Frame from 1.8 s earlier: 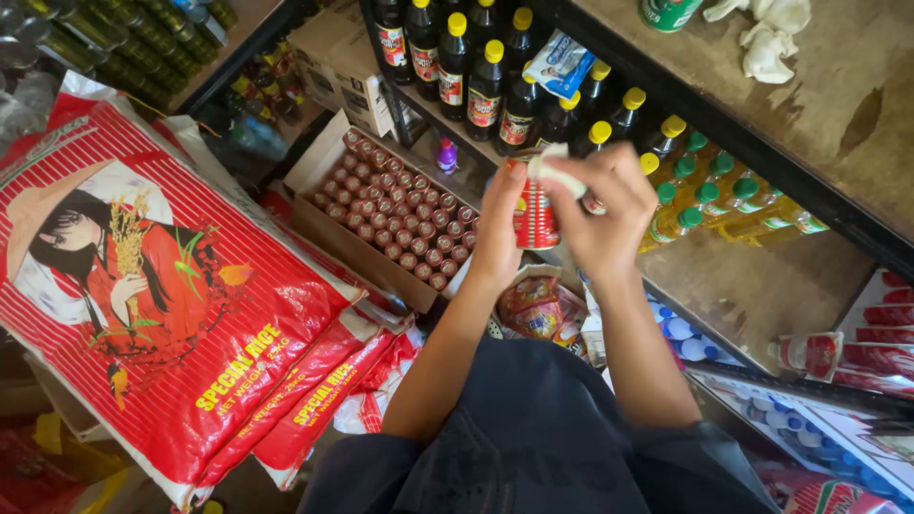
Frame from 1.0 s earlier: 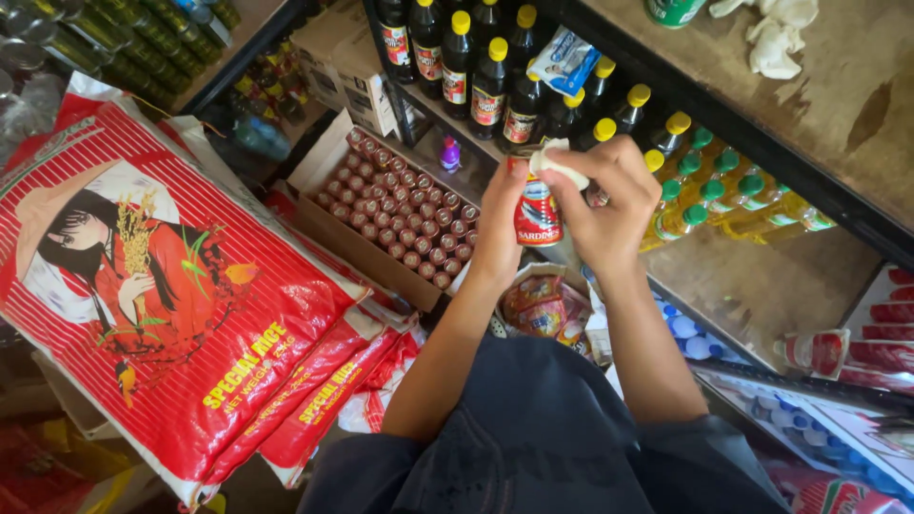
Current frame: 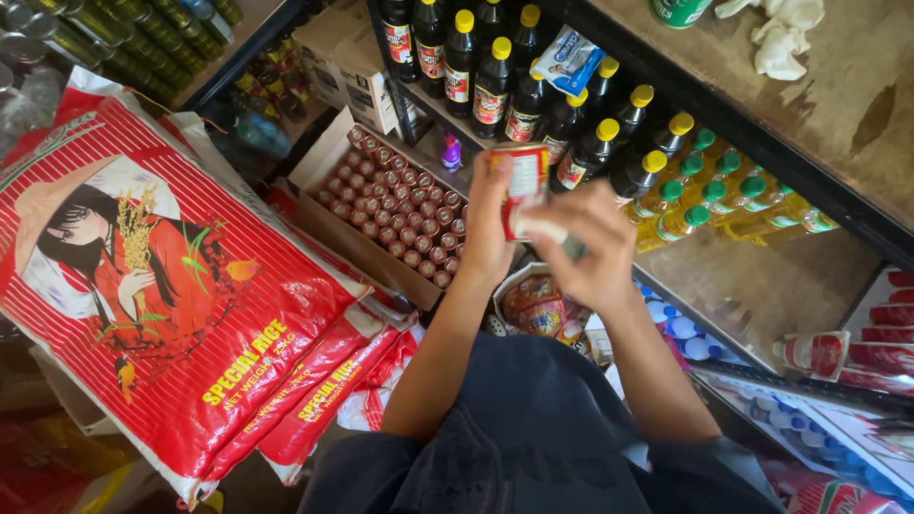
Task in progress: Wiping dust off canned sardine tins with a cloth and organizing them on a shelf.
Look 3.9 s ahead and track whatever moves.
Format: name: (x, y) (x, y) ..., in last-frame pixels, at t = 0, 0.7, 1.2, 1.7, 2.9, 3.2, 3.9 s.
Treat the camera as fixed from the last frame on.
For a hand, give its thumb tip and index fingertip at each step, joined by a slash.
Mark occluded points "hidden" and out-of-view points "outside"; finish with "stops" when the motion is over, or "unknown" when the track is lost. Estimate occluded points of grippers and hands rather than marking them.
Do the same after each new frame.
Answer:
red sardine can: (521, 190) (537, 212) (524, 193) (513, 180) (535, 201) (536, 208) (522, 188)
small white wiping cloth: (540, 227) (558, 171) (540, 212) (533, 232) (555, 190) (564, 172) (538, 234)
left hand: (506, 161)/(516, 156) (526, 166)/(545, 152) (514, 163)/(523, 150) (500, 158)/(509, 147) (522, 160)/(545, 152) (523, 165)/(540, 165) (501, 152)/(515, 151)
right hand: (527, 228)/(523, 215) (551, 177)/(552, 159) (524, 213)/(525, 199) (516, 233)/(516, 220) (541, 195)/(547, 183) (548, 174)/(556, 158) (521, 239)/(524, 228)

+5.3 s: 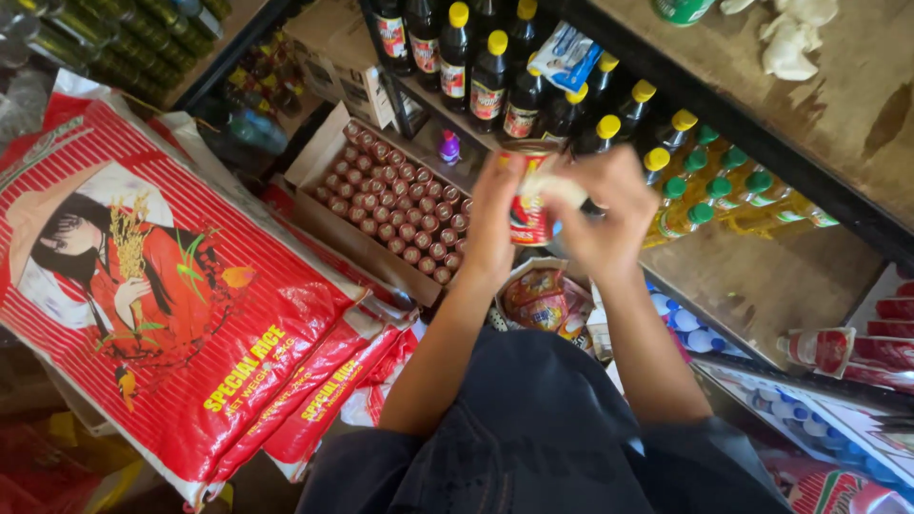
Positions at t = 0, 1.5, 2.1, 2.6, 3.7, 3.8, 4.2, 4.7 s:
red sardine can: (530, 196) (431, 96) (435, 111) (419, 102) (421, 92) (434, 97) (430, 93) (429, 90)
small white wiping cloth: (554, 188) (453, 41) (404, 51) (390, 46) (423, 73) (429, 49) (410, 67) (413, 67)
left hand: (518, 152)/(533, 142) (473, 134)/(435, 58) (468, 116)/(437, 74) (452, 101)/(420, 69) (457, 91)/(432, 57) (470, 96)/(442, 67) (470, 93)/(445, 60) (465, 91)/(442, 56)
right hand: (542, 189)/(552, 178) (445, 39)/(450, 24) (399, 48)/(403, 61) (387, 52)/(395, 60) (414, 66)/(420, 78) (408, 44)/(422, 51) (399, 64)/(403, 69) (402, 64)/(409, 71)

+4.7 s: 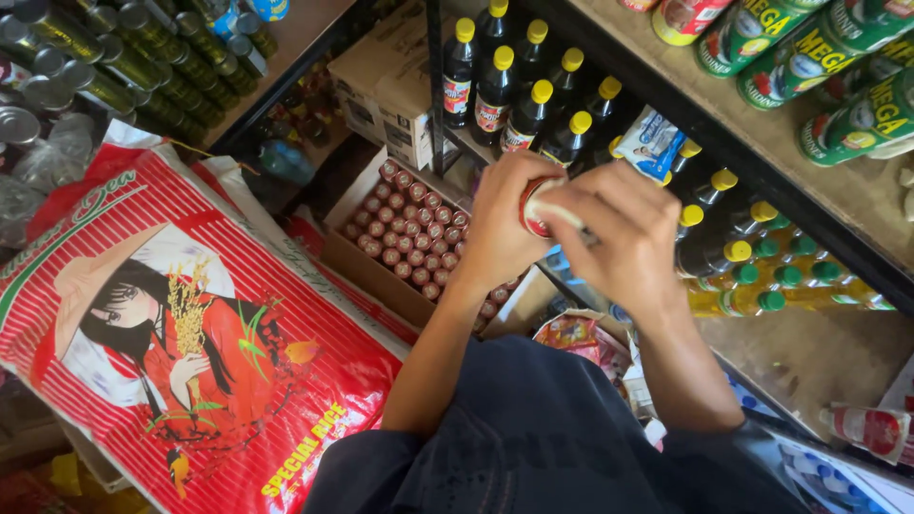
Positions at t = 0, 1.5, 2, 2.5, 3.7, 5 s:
red sardine can: (538, 206) (537, 210) (530, 197) (538, 195) (538, 198) (514, 193)
small white wiping cloth: (551, 207) (564, 201) (556, 223) (573, 187) (566, 197) (532, 188)
left hand: (576, 208)/(560, 177) (568, 204)/(553, 181) (565, 201)/(543, 167) (566, 203)/(549, 165) (563, 195)/(548, 167) (488, 156)/(518, 165)
right hand: (543, 206)/(542, 206) (556, 191)/(551, 194) (546, 217)/(542, 218) (561, 180)/(565, 183) (558, 191)/(554, 194) (542, 191)/(537, 184)

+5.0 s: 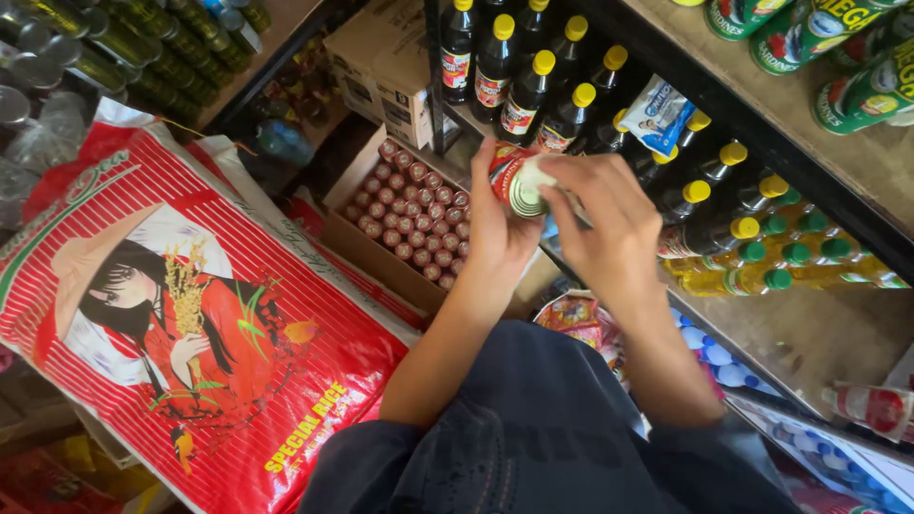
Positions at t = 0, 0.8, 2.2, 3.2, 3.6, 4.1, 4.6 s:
small white wiping cloth: (534, 177) (523, 197) (505, 211) (514, 199) (499, 208) (520, 183) (515, 206)
right hand: (545, 180)/(540, 172) (532, 204)/(530, 203) (516, 215)/(508, 216) (520, 205)/(517, 199) (506, 217)/(499, 214) (532, 191)/(525, 188) (524, 213)/(516, 208)

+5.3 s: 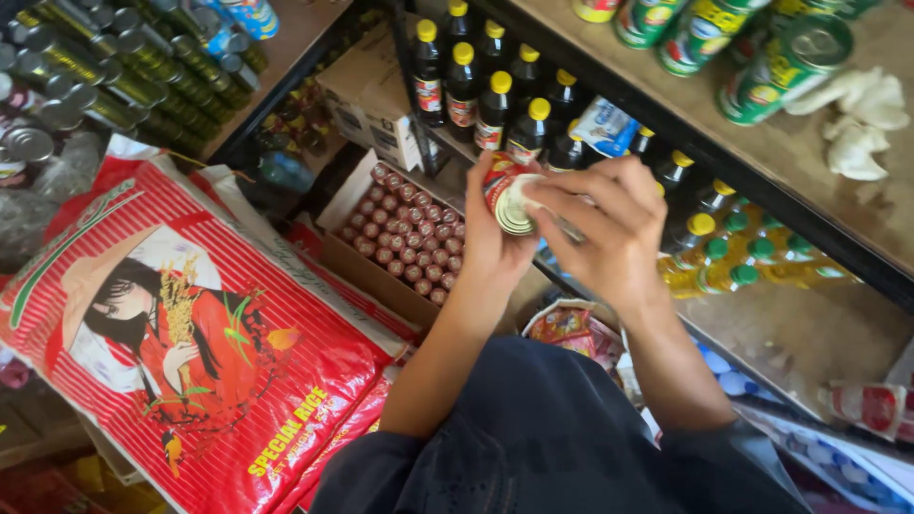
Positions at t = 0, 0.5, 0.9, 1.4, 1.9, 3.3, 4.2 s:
red sardine can: (513, 194) (618, 235) (762, 211) outside outside hidden hidden
small white wiping cloth: (530, 190) (644, 283) (821, 290) hidden hidden (624, 174) (465, 216)
left hand: (490, 152)/(524, 161) (606, 189)/(615, 196) (833, 238)/(780, 150) outside (878, 71)/(858, 70) (609, 186)/(608, 178) (371, 211)/(355, 201)
right hand: (535, 205)/(528, 195) (629, 293)/(636, 283) (833, 279)/(809, 267) outside outside (611, 192)/(616, 152) (469, 225)/(464, 198)

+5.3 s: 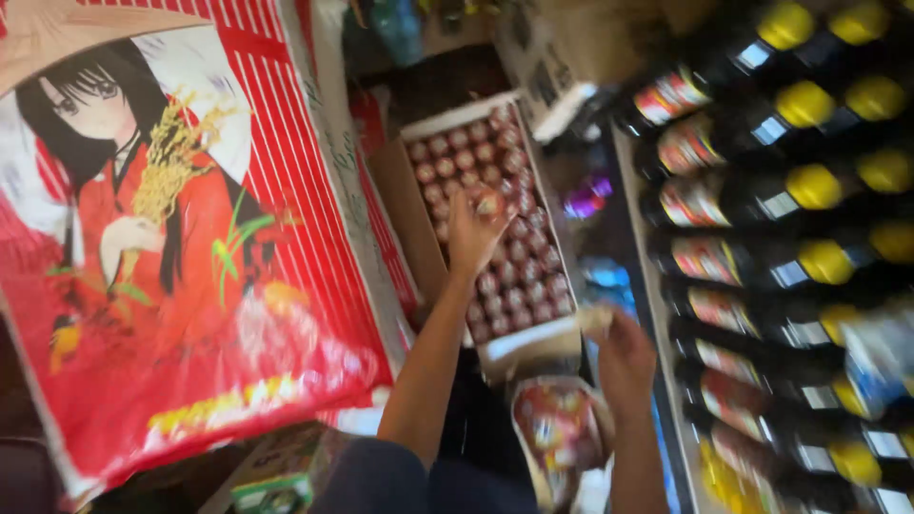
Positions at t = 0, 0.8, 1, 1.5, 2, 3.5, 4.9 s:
small white wiping cloth: (596, 318) outside outside outside outside (664, 425) (689, 464)
red sardine can: (488, 207) outside outside outside (696, 497) (658, 345) (674, 369)
left hand: (514, 207)/(483, 193) (680, 495)/(702, 471) outside outside (723, 460)/(740, 440) (672, 319)/(669, 299) (695, 357)/(688, 327)
right hand: (587, 330)/(606, 308) outside outside outside outside (644, 433)/(664, 417) (664, 466)/(688, 455)

